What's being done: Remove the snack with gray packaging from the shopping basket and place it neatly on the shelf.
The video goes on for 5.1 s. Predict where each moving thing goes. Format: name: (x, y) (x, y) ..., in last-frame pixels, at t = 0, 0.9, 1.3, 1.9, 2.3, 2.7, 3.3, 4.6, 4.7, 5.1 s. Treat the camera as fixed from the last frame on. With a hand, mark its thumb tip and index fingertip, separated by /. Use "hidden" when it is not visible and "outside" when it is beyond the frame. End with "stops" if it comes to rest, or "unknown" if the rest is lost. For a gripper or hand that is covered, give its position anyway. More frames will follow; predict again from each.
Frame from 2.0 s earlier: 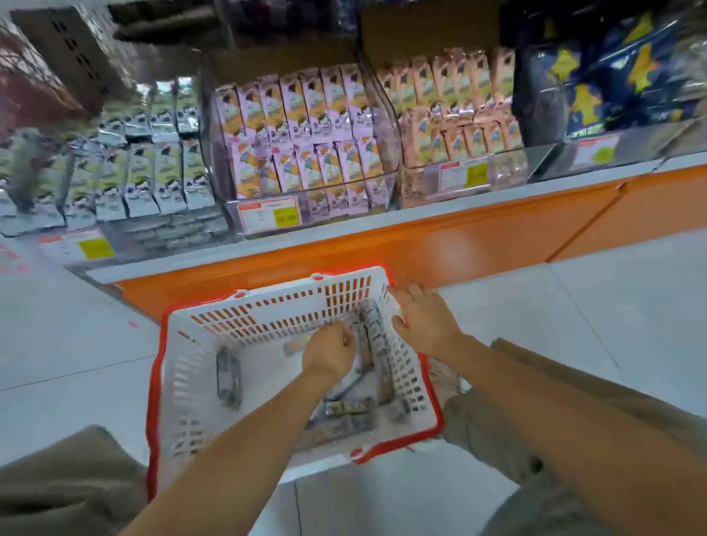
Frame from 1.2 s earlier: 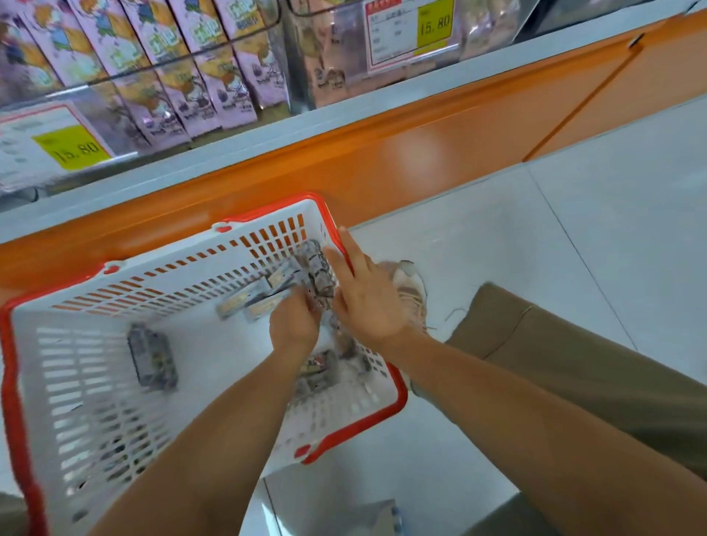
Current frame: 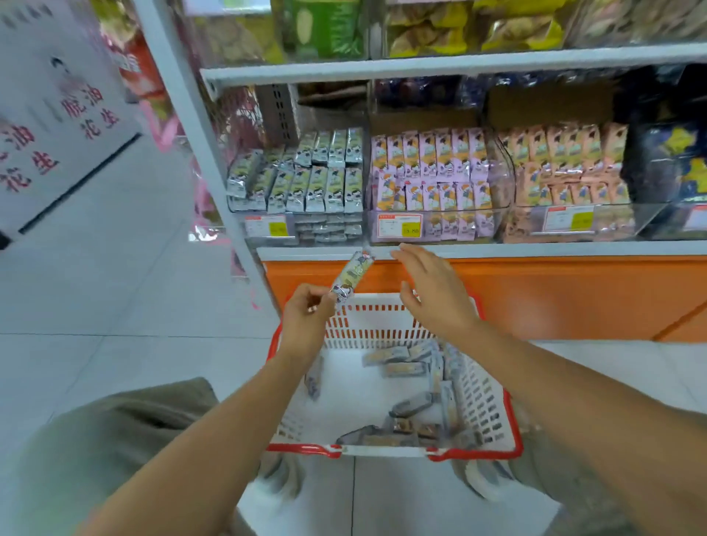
gray snack packet: (352, 274) (287, 151) stops
gray snack packet: hidden hidden hidden hidden hidden hidden (436, 390) (405, 347) (401, 336) (357, 294)
left hand: (332, 295)/(332, 299) (280, 161)/(275, 147) (292, 163)/(279, 151) (277, 164)/(278, 147) (295, 161)/(283, 133) (310, 172)/(307, 163) (432, 392)/(438, 381) (401, 341)/(394, 333) (394, 329)/(388, 329) (363, 277)/(366, 272)
right hand: (405, 281)/(395, 253) (323, 175)/(317, 146) (320, 172)/(315, 147) (318, 168)/(314, 143) (316, 168)/(309, 145) (355, 172)/(343, 169) (470, 345)/(467, 318) (464, 357)/(467, 325) (459, 354)/(462, 320) (422, 305)/(410, 279)

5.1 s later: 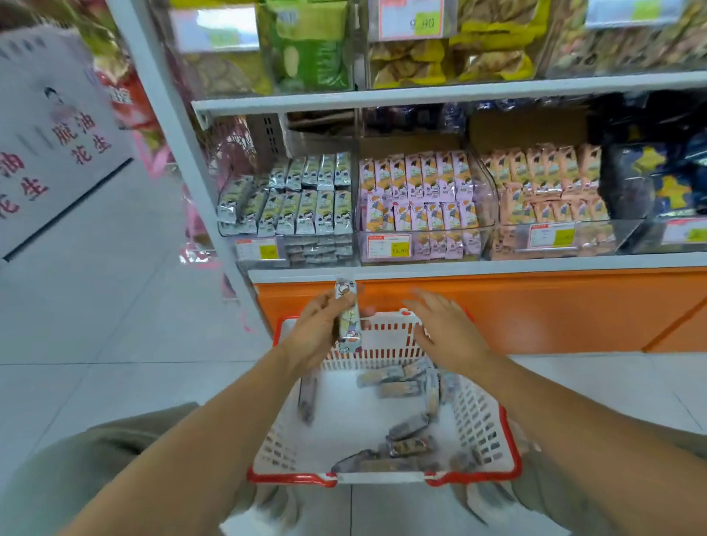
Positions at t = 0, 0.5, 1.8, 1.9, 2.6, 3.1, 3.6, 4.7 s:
gray snack packet: (348, 315) (288, 203) (305, 199) (306, 197) (303, 185) (279, 186) (267, 181) (284, 178)
left hand: (353, 298)/(356, 292) (298, 226)/(280, 211) (308, 216)/(306, 194) (319, 211)/(316, 187) (289, 193)/(282, 176) (252, 225)/(241, 196) (227, 242)/(228, 209) (249, 182)/(245, 173)
right hand: (414, 324)/(401, 298) (358, 214)/(342, 193) (337, 206)/(349, 215) (341, 198)/(344, 198) (314, 176)/(304, 164) (274, 223)/(276, 197) (254, 188)/(256, 163) (275, 188)/(271, 158)

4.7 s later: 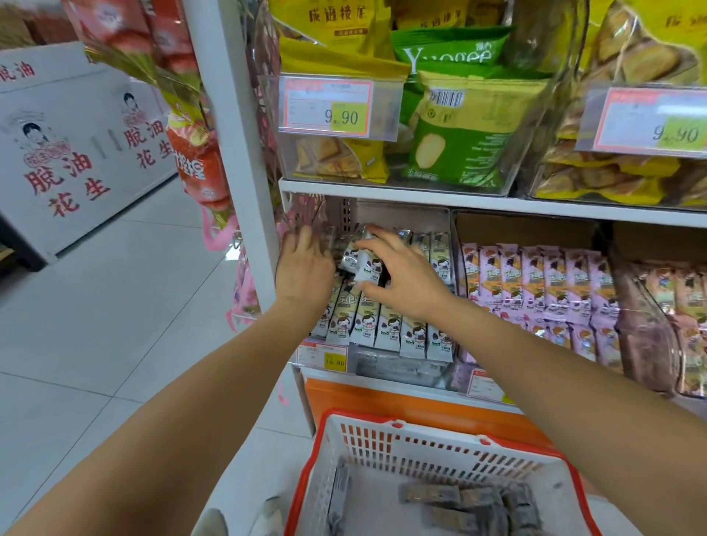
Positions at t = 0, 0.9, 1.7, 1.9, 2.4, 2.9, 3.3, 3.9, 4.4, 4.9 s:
gray snack packet: (368, 265) (338, 254) (359, 250) stops
gray snack packet: hidden hidden hidden outside outside outside outside outside (435, 455) (341, 297)
left hand: (323, 262)/(318, 248) (322, 284)/(322, 241) (341, 320)/(352, 295) (400, 394)/(407, 365) outside outside outside outside (433, 519)/(411, 448) (293, 357)/(259, 296)
right hand: (356, 281)/(356, 239) (337, 264)/(336, 227) (397, 286)/(380, 282) (463, 359)/(443, 357) outside/(565, 502) outside/(559, 531) outside outside/(562, 535) (441, 473)/(450, 426) (331, 290)/(353, 255)

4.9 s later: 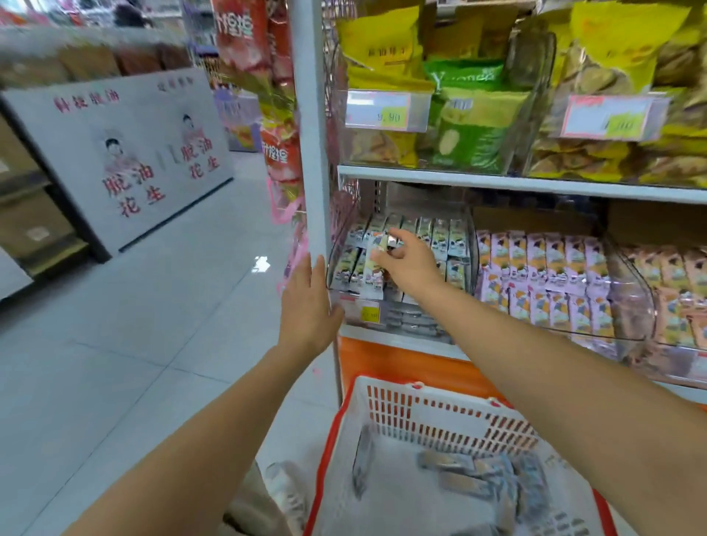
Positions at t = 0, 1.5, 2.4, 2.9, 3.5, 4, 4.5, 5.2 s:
gray snack packet: (376, 263) (341, 252) stops
gray snack packet: outside outside outside outside (408, 315) (373, 259) (371, 261) (358, 255)
left hand: (340, 300)/(317, 252) (363, 431)/(342, 392) (351, 465)/(333, 423) (353, 471)/(333, 422) (353, 349)/(334, 306) (349, 297)/(338, 250) (340, 297)/(334, 250) (336, 349)/(336, 316)
right hand: (372, 248)/(388, 227) (419, 423)/(410, 420) outside outside/(428, 535) (420, 333)/(413, 308) (368, 263)/(377, 247) (363, 274)/(375, 246) (384, 312)/(373, 312)

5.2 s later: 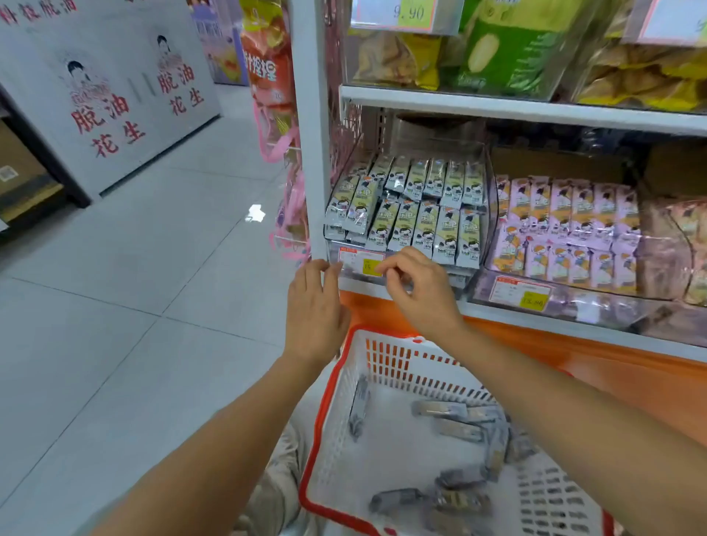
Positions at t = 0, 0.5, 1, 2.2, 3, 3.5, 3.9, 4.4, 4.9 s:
gray snack packet: (361, 407) (361, 407) (358, 400) (404, 288) (383, 208) stops
gray snack packet: (439, 409) (439, 409) (439, 409) (439, 409) (439, 409) (439, 409) (439, 409) (439, 409) (443, 426)
left hand: (336, 306)/(336, 271) (347, 392)/(334, 358) (345, 396)/(334, 359) (350, 314)/(345, 280) (354, 250)/(359, 202) (361, 318)/(369, 281) (363, 396)/(363, 360) (423, 423)/(428, 400) (424, 433)/(427, 414)
right hand: (390, 267)/(377, 268) (372, 422)/(364, 397) (351, 405)/(355, 397) (410, 304)/(415, 272) (375, 222)/(387, 196) (410, 273)/(397, 270) (426, 401)/(425, 388) (470, 437)/(469, 399) (472, 437)/(470, 411)

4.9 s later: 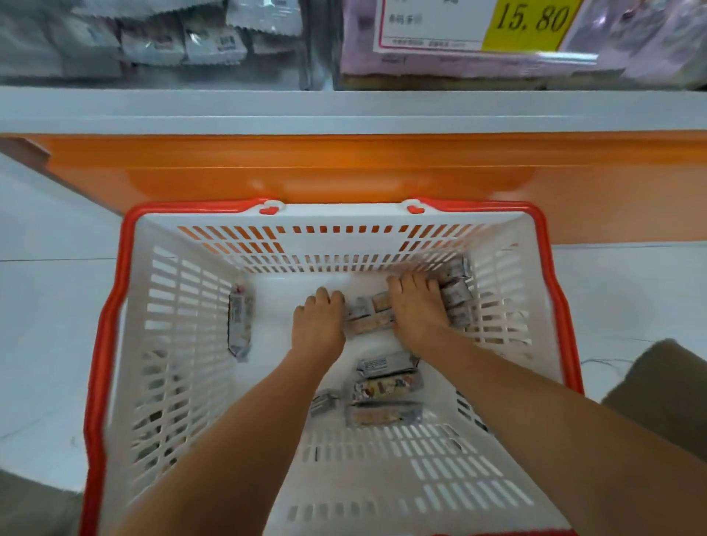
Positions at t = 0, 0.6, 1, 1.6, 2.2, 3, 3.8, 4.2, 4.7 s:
gray snack packet: (359, 306) (321, 325) (296, 325) hidden hidden hidden hidden hidden hidden
bunch of gray snack packets: (456, 285) (456, 285) (456, 285) (456, 285) (456, 285) (456, 285) (456, 285) (424, 289) (402, 290)
left hand: (336, 322)/(338, 295) (312, 330)/(332, 335) (282, 373)/(275, 340) unknown
right hand: (398, 308)/(392, 276) (338, 289)/(335, 278) (319, 272)/(324, 247) unknown

